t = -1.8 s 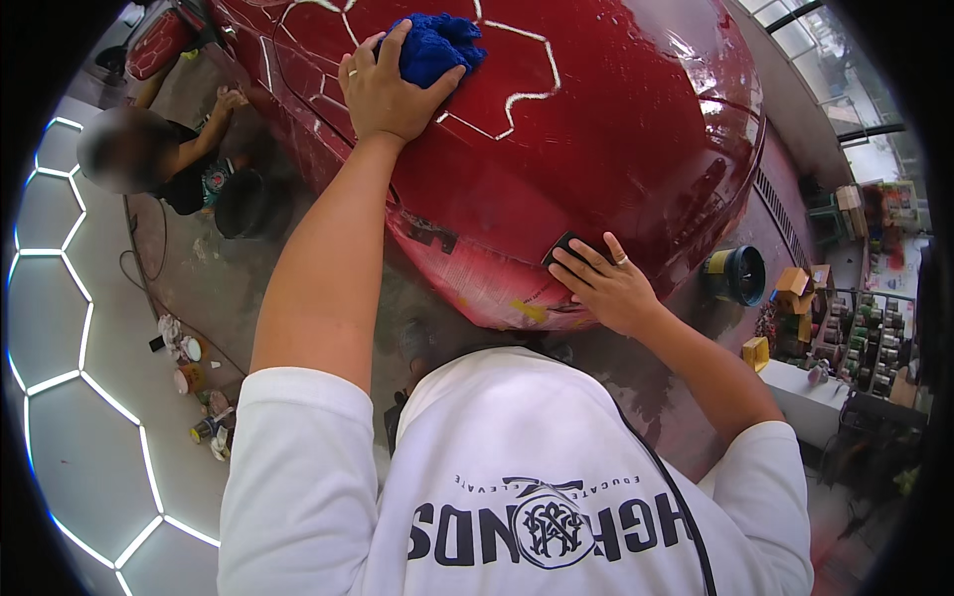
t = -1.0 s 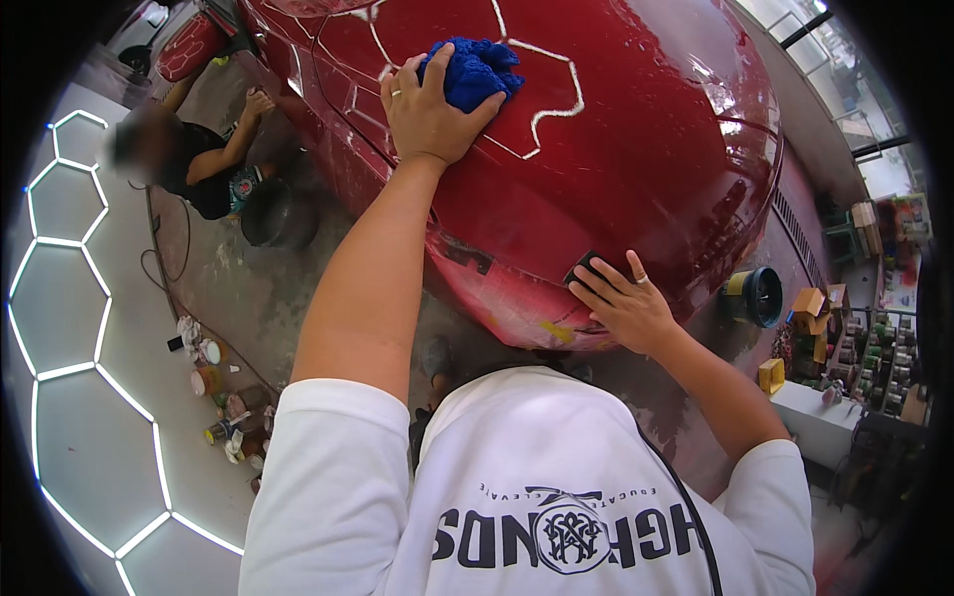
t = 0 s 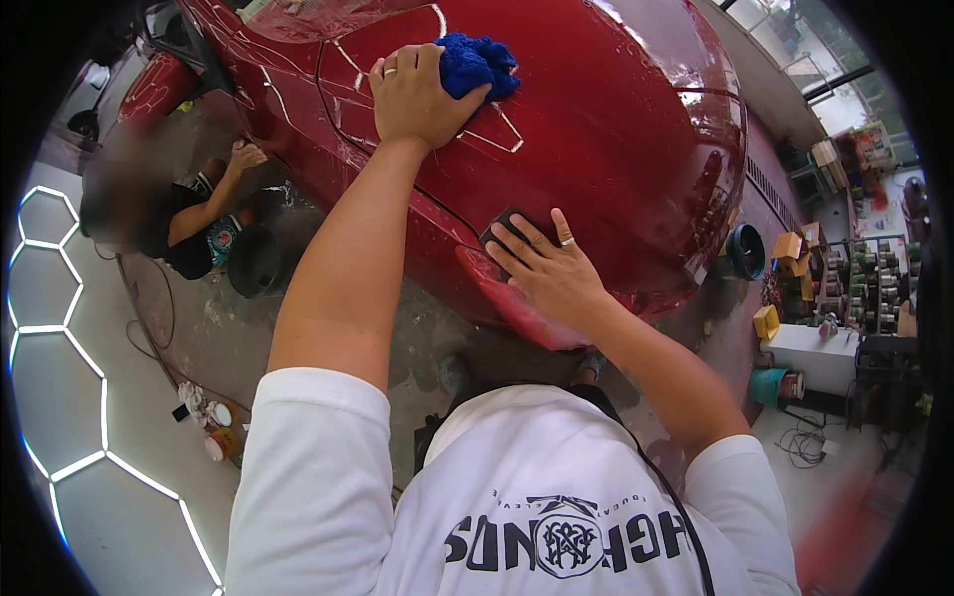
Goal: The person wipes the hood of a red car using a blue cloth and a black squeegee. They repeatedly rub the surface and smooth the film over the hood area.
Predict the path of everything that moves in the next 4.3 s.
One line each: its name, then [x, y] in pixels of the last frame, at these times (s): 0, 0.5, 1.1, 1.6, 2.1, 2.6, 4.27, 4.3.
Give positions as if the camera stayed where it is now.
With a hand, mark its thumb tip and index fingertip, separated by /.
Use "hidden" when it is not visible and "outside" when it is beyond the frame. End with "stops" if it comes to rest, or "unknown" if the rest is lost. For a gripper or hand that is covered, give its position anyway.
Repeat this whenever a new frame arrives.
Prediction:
blue cloth: [471, 69] [477, 71] [478, 78] [456, 75] [616, 197] [628, 179] [626, 174] [623, 172]
flat black squeegee pad: [502, 231] [543, 249] [497, 201] [674, 298] [672, 405] [650, 283] [680, 274] [676, 270]
left hand: [482, 88]/[439, 49] [496, 92]/[451, 52] [487, 95]/[446, 58] [440, 112]/[462, 39] [620, 235]/[623, 212] [626, 203]/[626, 179] [619, 198]/[617, 180] [617, 197]/[616, 179]
right hand: [520, 284]/[498, 249] [538, 298]/[529, 257] [506, 253]/[483, 213] [679, 325]/[678, 300] [671, 403]/[673, 404] [639, 288]/[657, 289] [664, 264]/[675, 278] [667, 263]/[676, 276]

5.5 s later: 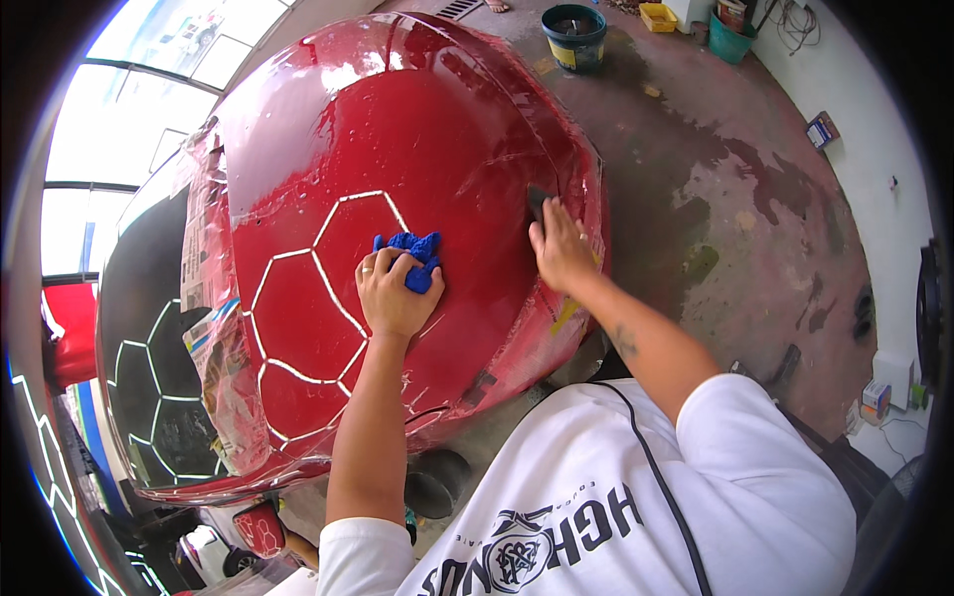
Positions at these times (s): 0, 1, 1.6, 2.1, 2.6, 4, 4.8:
flat black squeegee pad: [538, 206] [528, 216] [525, 225] [536, 208] [540, 192] [542, 222] [578, 169]
right hand: [530, 225]/[551, 199] [521, 234]/[539, 202] [521, 252]/[535, 213] [537, 241]/[545, 201] [531, 214]/[551, 184] [533, 251]/[551, 214] [570, 180]/[574, 162]

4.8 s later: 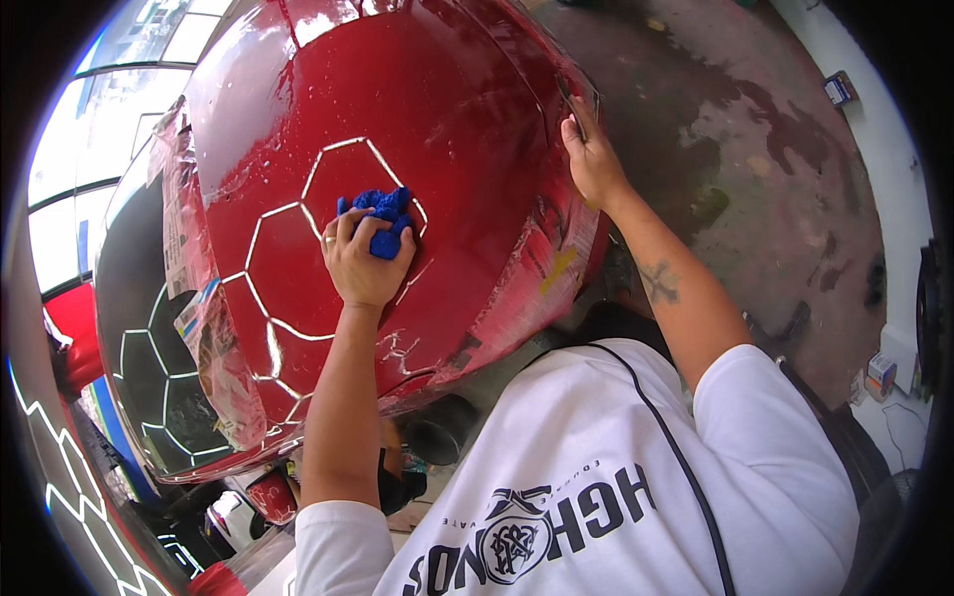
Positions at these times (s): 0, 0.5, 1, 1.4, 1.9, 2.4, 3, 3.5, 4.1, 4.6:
blue cloth: [379, 221] [385, 211] [397, 202] [405, 204] [432, 178] [346, 305] [350, 298] [349, 291] [353, 283] [284, 366]
flat black squeegee pad: [571, 107] [502, 180] [541, 114] [732, 173] [631, 67] [518, 171] [531, 149] [524, 188] [450, 313] [433, 326]
left hand: [402, 229]/[383, 225] [412, 220]/[391, 214] [424, 213]/[402, 200] [450, 214]/[424, 196] [457, 173]/[438, 173] [382, 281]/[313, 311] [383, 274]/[316, 308] [380, 272]/[315, 294] [387, 266]/[326, 281] [294, 359]/[259, 366]
right hand: [561, 119]/[566, 99] [487, 204]/[517, 167] [529, 127]/[553, 112] [733, 165]/[737, 163] [636, 84]/[612, 55] [554, 163]/[527, 192] [561, 148]/[538, 177] [556, 183]/[529, 206] [495, 320]/[464, 329] [480, 329]/[444, 336]

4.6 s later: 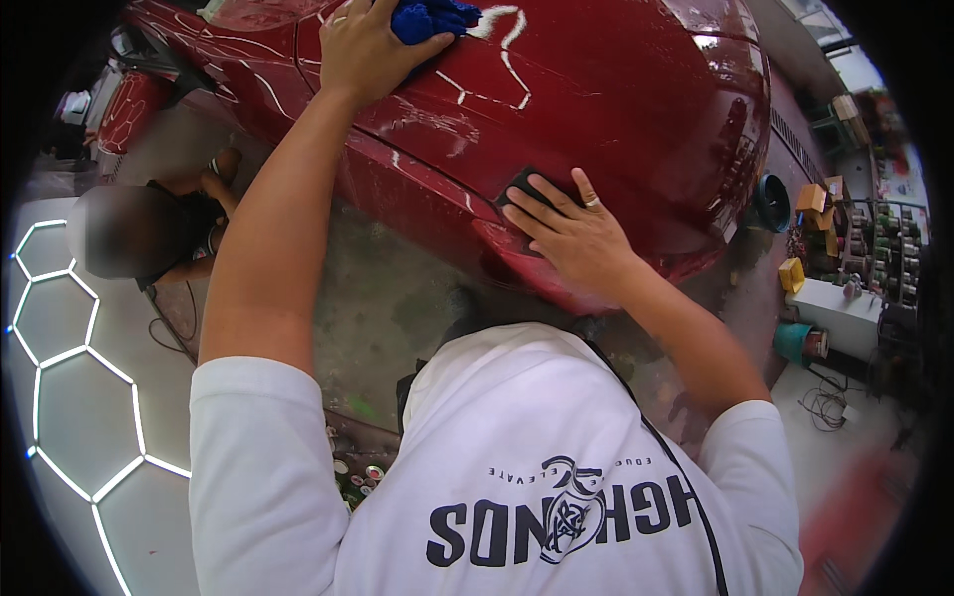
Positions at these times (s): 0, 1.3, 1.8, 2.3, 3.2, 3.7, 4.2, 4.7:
blue cloth: [428, 19] [438, 10] [437, 11] [648, 97] [621, 141] [528, 138] [606, 140] [642, 149]
flat black squeegee pad: [520, 194] [570, 207] [642, 207] [751, 212] [475, 301] [455, 254] [514, 173] [587, 189]
left hand: [445, 32]/outside [450, 18]/outside [447, 23]/outside [670, 131]/[658, 82] [474, 308]/[449, 300] [473, 260]/[438, 232] [529, 188]/[488, 161] [615, 183]/[564, 180]
right hand: [540, 246]/[515, 211] [573, 255]/[551, 219] [640, 252]/[624, 216] [753, 216]/[750, 202] [603, 165]/[605, 124] [504, 142]/[506, 124] [586, 134]/[594, 118] [625, 142]/[637, 128]

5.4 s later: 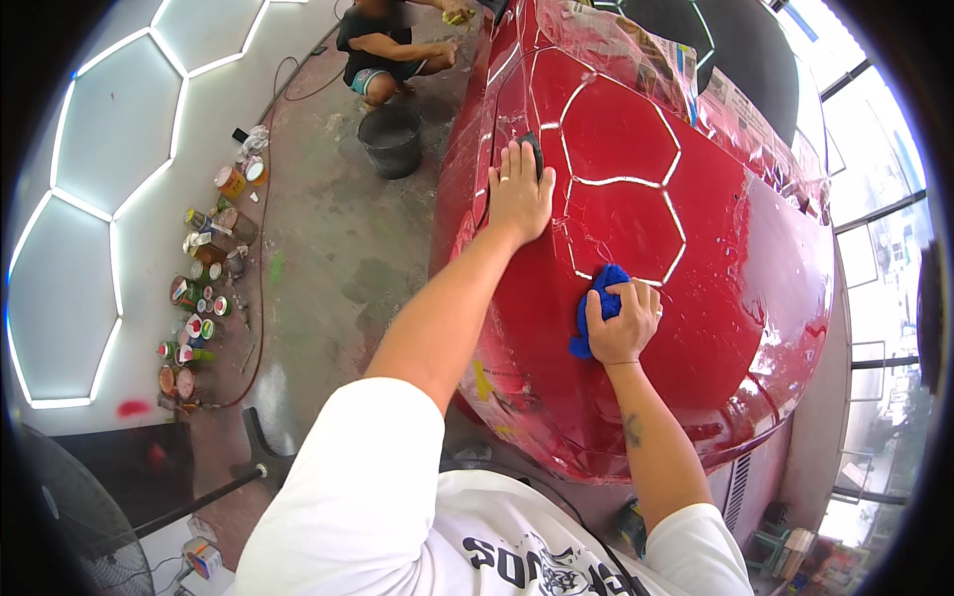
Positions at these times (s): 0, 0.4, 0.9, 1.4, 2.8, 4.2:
flat black squeegee pad: [528, 156] [529, 164] [520, 233] [527, 275] [531, 260] [544, 72]
left hand: [550, 173]/[522, 144] [547, 179]/[520, 149] [535, 258]/[517, 217] [546, 289]/[519, 252] [547, 268]/[532, 223] [563, 139]/[546, 109]
right hand: [592, 294]/[611, 292] [591, 293]/[612, 291] [597, 298]/[615, 296] [598, 295]/[616, 293] [605, 312]/[623, 305] [602, 322]/[625, 314]

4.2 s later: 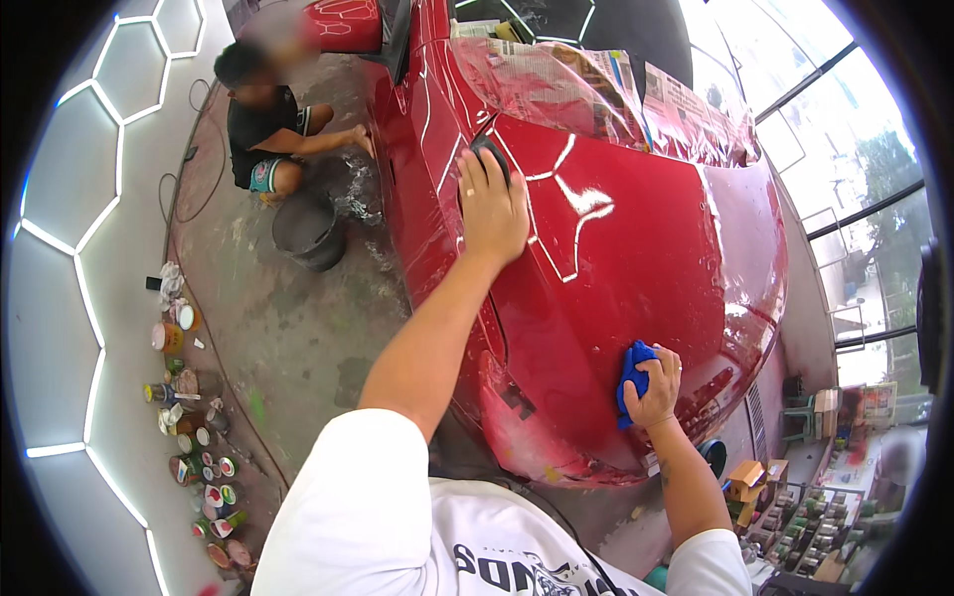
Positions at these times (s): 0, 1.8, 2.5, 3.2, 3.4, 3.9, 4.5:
blue cloth: [635, 381] [653, 366] [582, 316] [535, 126] [532, 125] [523, 117] [524, 121]
flat black squeegee pad: [489, 161] [668, 449] [644, 444] [533, 341] [539, 376] [528, 322] [498, 225]
left hand: [541, 242]/[506, 206] [646, 384]/[687, 333] [587, 336]/[591, 318] [553, 143]/[544, 119] [550, 142]/[541, 121] [537, 135]/[541, 105] [539, 134]/[543, 104]
right hand: [626, 390]/[642, 374] [685, 457]/[681, 455] [666, 448]/[672, 424] [500, 384]/[513, 349] [508, 397]/[518, 363] [495, 345]/[505, 309] [463, 248]/[480, 213]

